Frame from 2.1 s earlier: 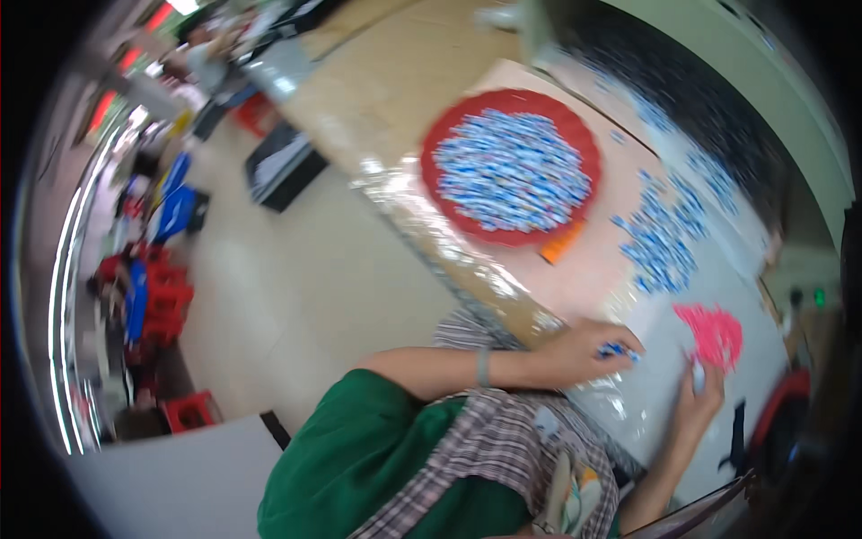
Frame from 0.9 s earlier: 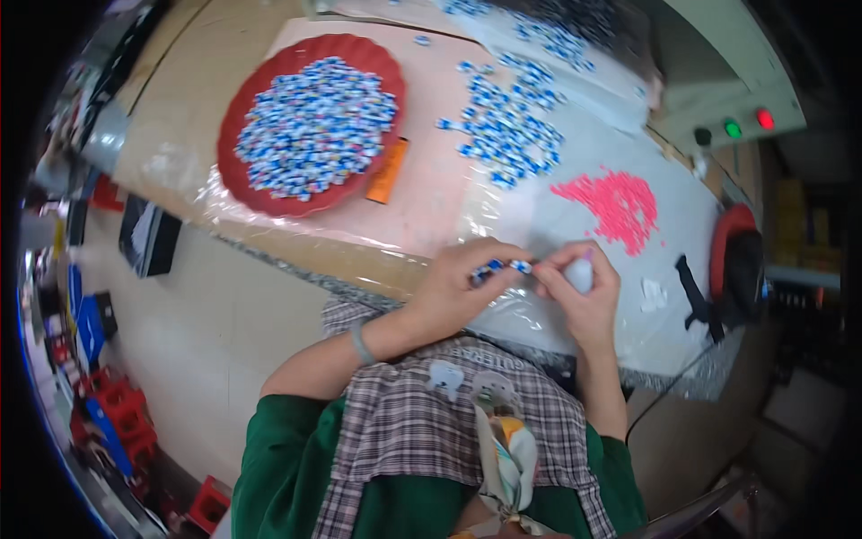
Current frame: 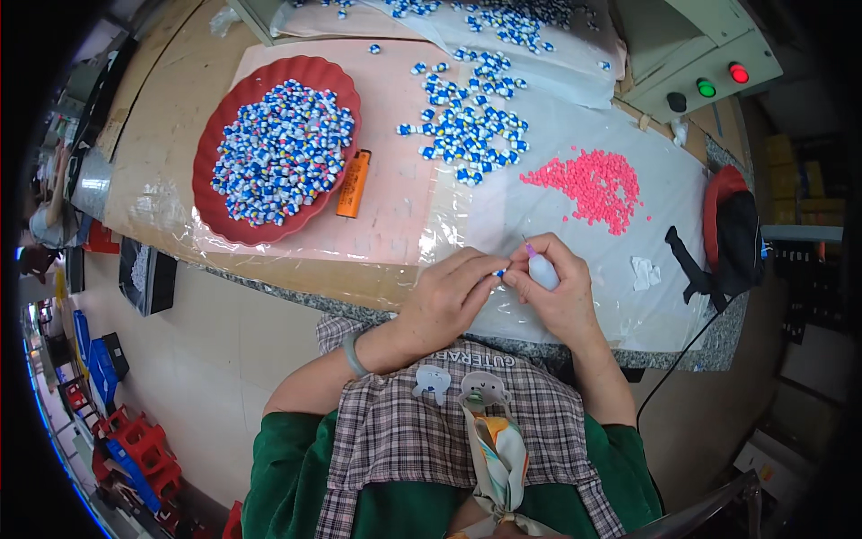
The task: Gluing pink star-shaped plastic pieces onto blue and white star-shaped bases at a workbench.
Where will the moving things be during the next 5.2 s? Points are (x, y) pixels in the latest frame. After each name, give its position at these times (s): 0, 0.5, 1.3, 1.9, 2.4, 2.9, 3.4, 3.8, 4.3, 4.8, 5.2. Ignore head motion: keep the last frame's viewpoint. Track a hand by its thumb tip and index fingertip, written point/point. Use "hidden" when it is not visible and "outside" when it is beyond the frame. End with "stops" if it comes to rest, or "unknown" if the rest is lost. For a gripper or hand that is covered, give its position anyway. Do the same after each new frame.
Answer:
small glue bottle with purple nozzle: (541, 269) (552, 254) (561, 254) (561, 246) (593, 222) (578, 262) (571, 270) (565, 271) (626, 240) (579, 230) (576, 230)
handful of blue and white pieces: (498, 274) (464, 272) (463, 238) (462, 217) (477, 235) (459, 264) (459, 267) (459, 267) (462, 273) stops
left hand: (495, 279)/(506, 261) (468, 250)/(481, 250) (464, 188)/(466, 172) (474, 204)/(494, 197) (488, 238)/(500, 227) (482, 263)/(488, 246) (482, 269)/(486, 252) (480, 267)/(486, 252) (486, 272)/(493, 259) stops
right hand: (507, 272)/(518, 257) (517, 255)/(525, 240) (531, 251)/(533, 247) (563, 235)/(561, 216) (596, 217)/(595, 203) (585, 257)/(592, 219) (569, 269)/(584, 224) (554, 271)/(577, 228) (606, 245)/(623, 223) (573, 235)/(571, 213) (575, 233)/(579, 220)

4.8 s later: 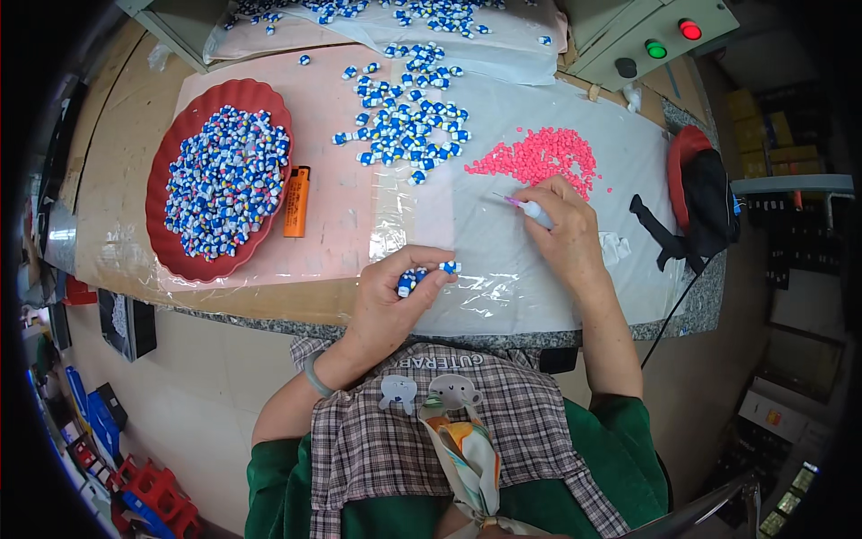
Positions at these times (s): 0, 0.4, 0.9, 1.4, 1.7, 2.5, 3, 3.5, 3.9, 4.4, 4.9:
small glue bottle with purple nozzle: (536, 213) (533, 213) (517, 254) (500, 263) (498, 261) (504, 255) (508, 246) (517, 242) (520, 239) (493, 253) (400, 261)
handful of blue and white pieces: (419, 276) (421, 276) (426, 276) (433, 284) (434, 287) (433, 285) (420, 263) (408, 234) (398, 210) (387, 181) (272, 281)
left hand: (443, 275)/(448, 260) (443, 274)/(449, 257) (450, 279)/(452, 258) (452, 282)/(460, 262) (453, 283)/(462, 263) (454, 280)/(460, 262) (439, 254)/(453, 250) (417, 183)/(413, 176) (426, 184)/(423, 174) (410, 177)/(413, 161) (258, 263)/(282, 243)
right hand: (531, 218)/(525, 197) (532, 216)/(534, 203) (485, 265)/(496, 255) (470, 282)/(479, 256) (470, 278)/(476, 249) (469, 275)/(472, 261) (470, 259)/(476, 245) (487, 253)/(491, 248) (487, 243)/(494, 239) (458, 259)/(463, 247) (388, 264)/(387, 251)

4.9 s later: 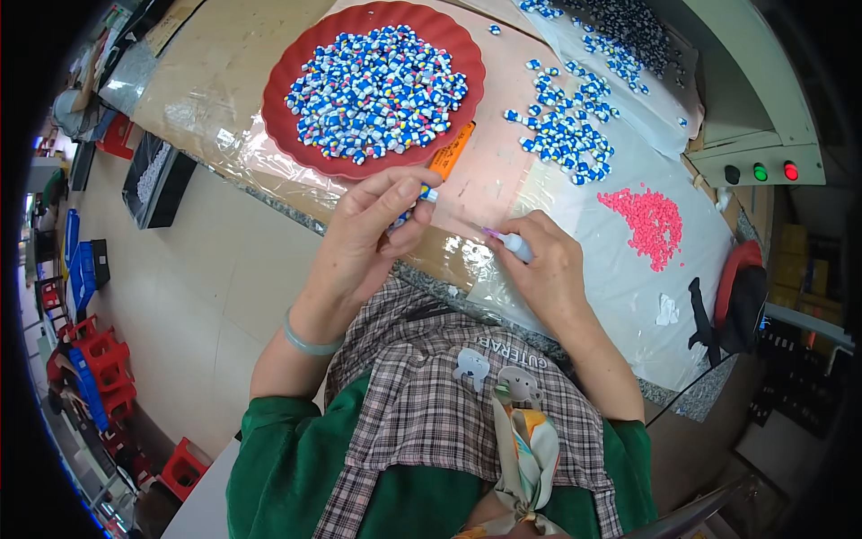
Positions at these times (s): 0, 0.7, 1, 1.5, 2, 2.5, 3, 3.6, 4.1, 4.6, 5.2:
small glue bottle with purple nozzle: (515, 245) (506, 230) (567, 221) (565, 241) (570, 238) (596, 249) (538, 279) (552, 260) (580, 245) (589, 245) (616, 269)
handful of blue and white pieces: (412, 206) (420, 230) (464, 236) (507, 242) (499, 238) (495, 236) (503, 250) (512, 250) (524, 247) (499, 233) (500, 254)
left hand: (412, 182)/(437, 176) (420, 201)/(447, 206) (469, 209)/(490, 220) (516, 220)/(540, 221) (512, 222)/(538, 207) (508, 211)/(535, 199) (522, 222)/(542, 203) (521, 226)/(545, 216) (528, 232)/(546, 219) (513, 233)/(524, 222) (522, 264)/(528, 247)
right hand: (501, 244)/(507, 231) (504, 236)/(505, 219) (538, 215)/(543, 199) (542, 231)/(548, 216) (545, 229)/(554, 219) (567, 229)/(573, 218) (527, 258)/(521, 244) (534, 253)/(540, 238) (549, 241)/(554, 237) (580, 245)/(584, 224) (610, 269)/(631, 230)

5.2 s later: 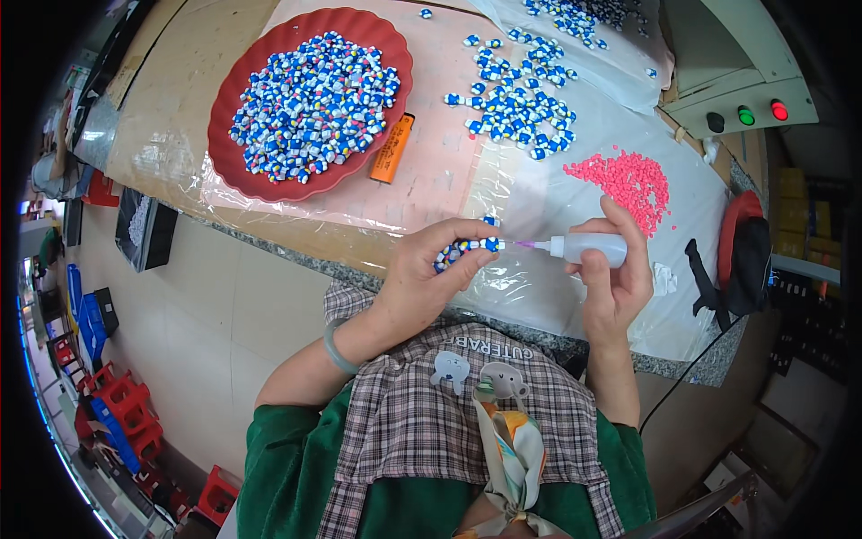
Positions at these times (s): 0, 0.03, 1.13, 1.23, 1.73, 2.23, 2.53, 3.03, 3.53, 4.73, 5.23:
small glue bottle with purple nozzle: (590, 248) (589, 251) (588, 257) (612, 242) (643, 241) (612, 228) (614, 232) (605, 227) (602, 241) (643, 291) (634, 345)
handful of blue and white pieces: (461, 249) (461, 250) (462, 251) (460, 249) (466, 250) (468, 253) (469, 253) (498, 246) (493, 249) (488, 257) (498, 260)
left hand: (486, 256)/(491, 236) (486, 258)/(491, 237) (486, 261)/(491, 240) (485, 259)/(490, 240) (488, 259)/(494, 243) (489, 260)/(496, 243) (490, 262)/(497, 244) (506, 257)/(511, 239) (506, 258)/(511, 238) (512, 270)/(518, 253) (514, 272)/(527, 257)
right hand: (582, 249)/(603, 201) (584, 250)/(605, 201) (581, 259)/(600, 217) (611, 243)/(623, 208) (628, 231)/(638, 220) (603, 225)/(607, 214) (599, 230)/(607, 219) (607, 235)/(606, 216) (606, 246)/(604, 229) (619, 284)/(622, 281) (609, 353)/(610, 348)

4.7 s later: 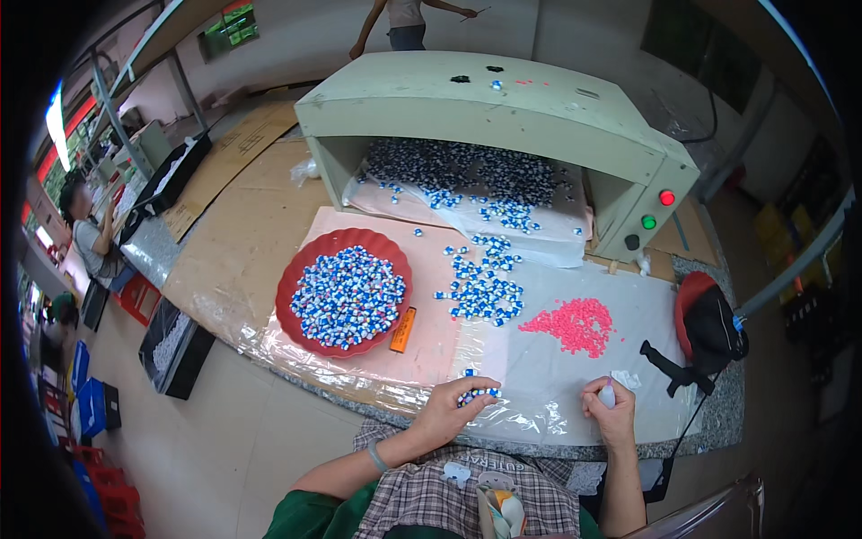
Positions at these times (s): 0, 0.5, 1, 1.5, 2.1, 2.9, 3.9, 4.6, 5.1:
small glue bottle with purple nozzle: (607, 395) (610, 436) (569, 490) (608, 517) (593, 498) (712, 403) (531, 389) (528, 393) (604, 363)
handful of blue and white pieces: (474, 396) (482, 397) (487, 399) (488, 400) (491, 402) (478, 384) (480, 394) (490, 398) (470, 389)
left hand: (492, 402)/(496, 391) (494, 403)/(504, 393) (497, 404)/(504, 395) (497, 403)/(502, 391) (499, 404)/(506, 394) (487, 385)/(493, 374) (490, 395)/(497, 380) (493, 401)/(499, 389) (471, 364)/(496, 362)
right hand: (586, 397)/(588, 393) (590, 449)/(589, 445) (554, 503)/(550, 499) (593, 519)/(594, 517) (584, 498)/(585, 495) (693, 400)/(695, 397) (506, 396)/(514, 380) (504, 399)/(513, 379) (582, 371)/(583, 359)

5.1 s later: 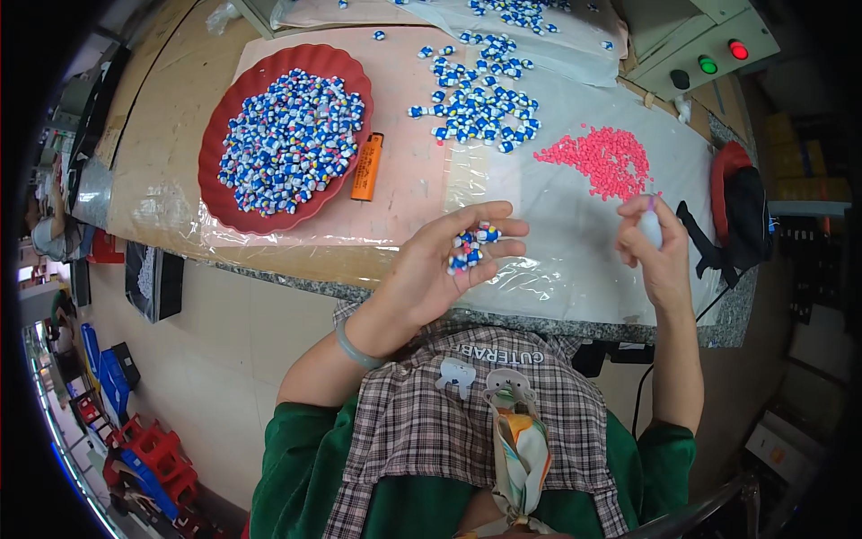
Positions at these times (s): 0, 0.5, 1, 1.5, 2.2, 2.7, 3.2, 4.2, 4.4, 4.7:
small glue bottle with purple nozzle: (649, 228) (678, 392) (610, 398) (767, 407) (602, 185) (602, 226) (600, 253) (614, 248) (669, 224) (650, 227)
handful of blue and white pieces: (471, 248) (471, 227) (421, 228) hidden hidden hidden hidden hidden hidden hidden
single blue and white piece: (469, 221) (469, 221) (469, 221) (469, 221) (466, 218) (502, 236) (510, 244) stops
left hand: (470, 212)/(505, 207) (454, 190)/(499, 188) (418, 197)/(446, 189) (301, 154)/(302, 132) (462, 217)/(470, 207) (498, 244)/(507, 228) (505, 255)/(509, 235) (504, 256)/(508, 238) stops
right hand: (620, 232)/(621, 215) (665, 401)/(660, 399) (594, 408)/(582, 406) (749, 428)/(748, 408) (605, 186)/(588, 163) (581, 236)/(595, 209) (597, 258)/(613, 214) (614, 250)/(624, 218) (657, 228)/(668, 209) (636, 221)/(647, 209)

